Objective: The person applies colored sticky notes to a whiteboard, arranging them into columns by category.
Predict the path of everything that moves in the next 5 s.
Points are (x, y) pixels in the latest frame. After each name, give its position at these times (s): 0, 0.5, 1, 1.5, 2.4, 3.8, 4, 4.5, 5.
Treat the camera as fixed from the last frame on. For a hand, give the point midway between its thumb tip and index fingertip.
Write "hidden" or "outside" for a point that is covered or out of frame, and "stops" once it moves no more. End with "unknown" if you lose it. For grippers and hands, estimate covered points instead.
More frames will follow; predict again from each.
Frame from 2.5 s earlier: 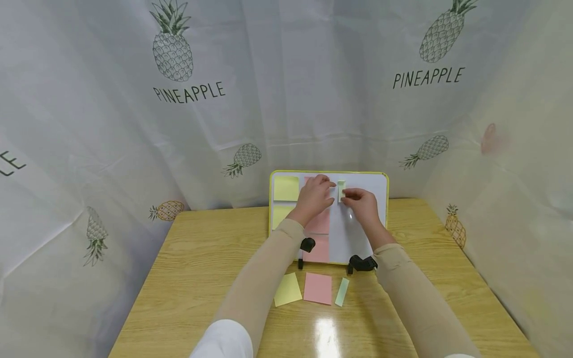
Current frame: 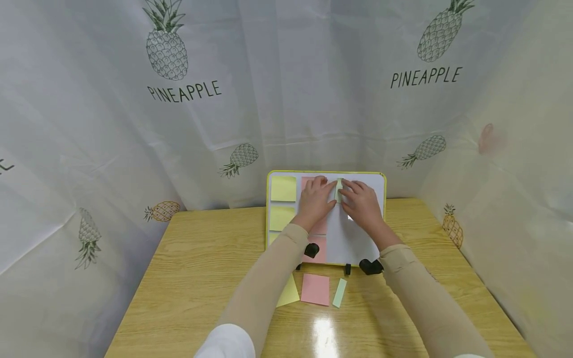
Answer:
left hand: (339, 191) (335, 196) (330, 199) (331, 204) (336, 235) (333, 294) (334, 300) (335, 304) (335, 306)
right hand: (344, 197) (344, 199) (343, 198) (343, 201) (346, 234) (341, 294) (339, 298) (337, 301) (337, 303)

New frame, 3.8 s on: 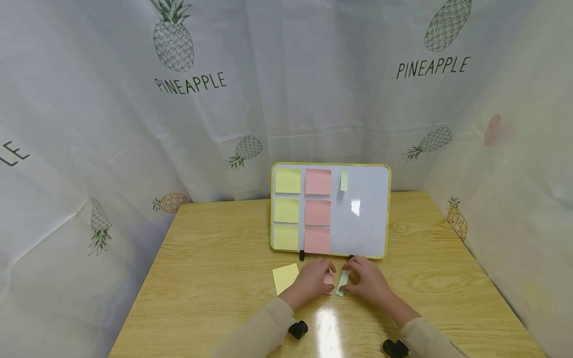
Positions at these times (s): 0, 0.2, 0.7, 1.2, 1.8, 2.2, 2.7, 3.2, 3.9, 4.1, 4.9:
narrow green sticky note: hidden hidden hidden hidden hidden hidden (343, 284) (342, 284) (343, 277) (343, 277) (343, 269)
left hand: (337, 284) (337, 290) (338, 294) (339, 296) (339, 293) stops
right hand: (344, 285) (343, 288) (341, 291) (341, 293) (343, 289) (343, 288) (346, 286) (346, 287) (347, 283) (348, 280) (348, 270)

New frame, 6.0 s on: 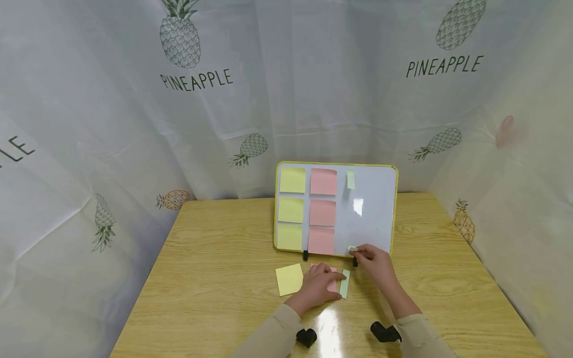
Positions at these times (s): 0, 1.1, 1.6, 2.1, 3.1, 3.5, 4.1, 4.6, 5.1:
narrow green sticky note: (352, 251) (351, 219) (348, 208) (346, 207) stops
left hand: (348, 292) (340, 249) (341, 227) (345, 228) (347, 233) stops
right hand: (358, 256) (354, 218) (353, 208) (351, 206) (350, 207) (351, 207) (351, 207) (352, 208) (356, 207)

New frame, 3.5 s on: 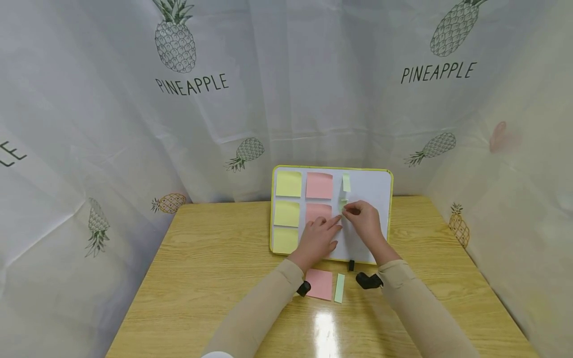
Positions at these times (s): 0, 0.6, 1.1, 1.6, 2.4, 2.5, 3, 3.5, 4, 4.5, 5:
left hand: (343, 236) (342, 237) (342, 238) (342, 238) (340, 254) (340, 258) (340, 280) (337, 292) (337, 297) stops
right hand: (347, 211) (347, 211) (348, 212) (352, 211) (350, 247) (351, 253) (347, 284) (343, 298) stops

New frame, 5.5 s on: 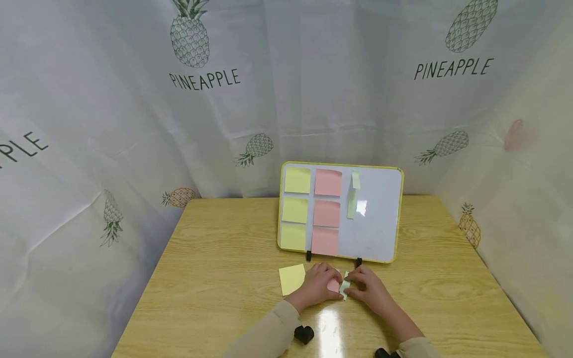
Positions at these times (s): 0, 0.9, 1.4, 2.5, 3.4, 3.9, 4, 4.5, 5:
narrow green sticky note: (346, 285) (348, 279) (350, 272) (350, 269) (353, 264) (353, 261) (354, 260) (360, 248) (360, 246)
right hand: (348, 291) (350, 284) (356, 274) (357, 266) (361, 256) (361, 254) (361, 254) (369, 244) (370, 243)

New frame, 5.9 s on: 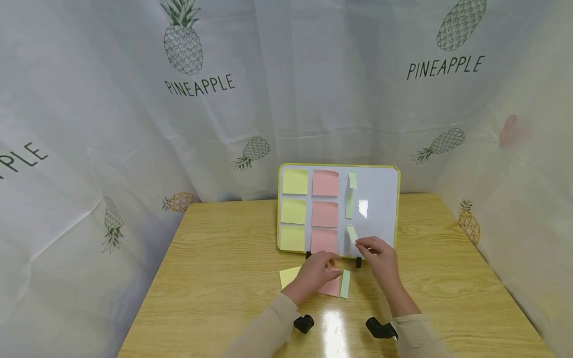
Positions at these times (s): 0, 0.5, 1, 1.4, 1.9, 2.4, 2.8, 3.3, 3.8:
left hand: (344, 270) (341, 249) (344, 244) (345, 244) (345, 246) (345, 248) (346, 253) stops
right hand: (360, 247) (354, 248) (351, 248) (350, 250) (356, 246) (354, 239) stops

